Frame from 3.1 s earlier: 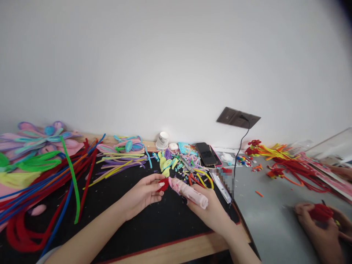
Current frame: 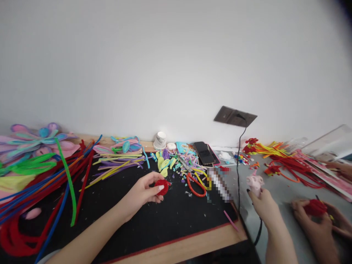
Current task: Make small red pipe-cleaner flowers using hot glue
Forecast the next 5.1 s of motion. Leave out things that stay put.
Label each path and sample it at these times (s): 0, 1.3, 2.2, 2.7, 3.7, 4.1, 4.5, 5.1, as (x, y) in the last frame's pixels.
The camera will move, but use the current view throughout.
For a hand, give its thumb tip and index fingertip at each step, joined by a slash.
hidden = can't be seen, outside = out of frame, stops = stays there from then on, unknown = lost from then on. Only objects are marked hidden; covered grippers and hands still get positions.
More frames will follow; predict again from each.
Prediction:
left hand: (166, 186)/(164, 182) (162, 180)/(161, 176) stops

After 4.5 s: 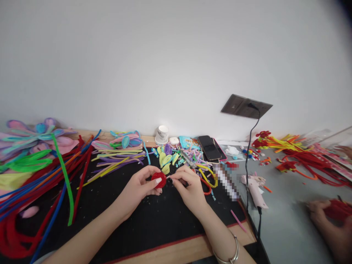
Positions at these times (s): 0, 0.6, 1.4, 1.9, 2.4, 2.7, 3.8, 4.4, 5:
right hand: (174, 179)/(169, 181) (173, 179)/(169, 181) (192, 164)/(191, 166) (207, 155)/(210, 146) (209, 155)/(216, 144) (208, 155)/(214, 144) (175, 180)/(173, 182) stops

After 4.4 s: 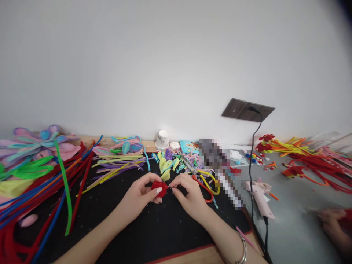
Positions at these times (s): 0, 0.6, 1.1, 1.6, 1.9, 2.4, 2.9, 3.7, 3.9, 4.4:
right hand: (174, 188)/(171, 190) (174, 188)/(171, 190) (173, 189)/(170, 189) (175, 185)/(172, 187) (178, 184)/(173, 184) (188, 184)/(182, 187) (215, 159)/(218, 148) (202, 163)/(199, 161) (191, 170)/(186, 171) (182, 180)/(175, 175)

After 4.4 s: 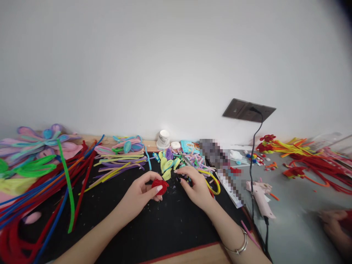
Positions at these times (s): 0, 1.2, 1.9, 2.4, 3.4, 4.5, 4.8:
right hand: (183, 179)/(176, 174) (181, 182)/(176, 167) (174, 189)/(172, 190) (173, 190)/(171, 192) (174, 190)/(170, 193) (174, 190)/(170, 190) (173, 190)/(170, 190)

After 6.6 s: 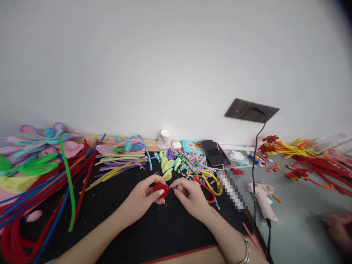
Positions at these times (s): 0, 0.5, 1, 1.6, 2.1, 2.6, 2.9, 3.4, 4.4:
left hand: (166, 191)/(165, 187) (165, 190)/(165, 186) (164, 189)/(163, 185) (163, 188)/(163, 185) (163, 187)/(163, 183) (164, 188)/(162, 183) (164, 188)/(162, 184) (163, 186)/(162, 180) (163, 185)/(163, 180)
right hand: (175, 190)/(171, 190) (175, 190)/(170, 190) (182, 183)/(175, 179) (188, 192)/(186, 197) (183, 185)/(178, 186) (179, 191)/(168, 188) (180, 191)/(167, 188) (180, 189)/(168, 185) (178, 191)/(167, 188)

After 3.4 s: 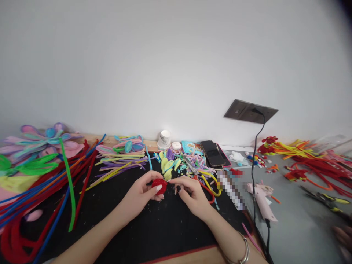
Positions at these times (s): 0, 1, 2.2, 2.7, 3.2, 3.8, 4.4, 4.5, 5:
red pipe-cleaner flower: (159, 186) (159, 186) (154, 181) (154, 181) (155, 181) (155, 182) (158, 185) stops
short pale pink pipe-cleaner piece: hidden hidden hidden (206, 171) (209, 170) (196, 178) (178, 180) (175, 181) (169, 182)
left hand: (162, 186)/(162, 181) (162, 185)/(163, 180) (158, 179)/(156, 176) (159, 179)/(156, 176) (159, 180)/(157, 176) (160, 181)/(158, 177) (163, 184)/(161, 181) stops
right hand: (179, 189)/(168, 185) (178, 191)/(166, 188) (211, 192)/(208, 186) (213, 180)/(211, 181) (215, 174)/(213, 174) (206, 179)/(198, 179) (178, 182)/(174, 181) (176, 183)/(169, 182) (173, 184)/(167, 186)

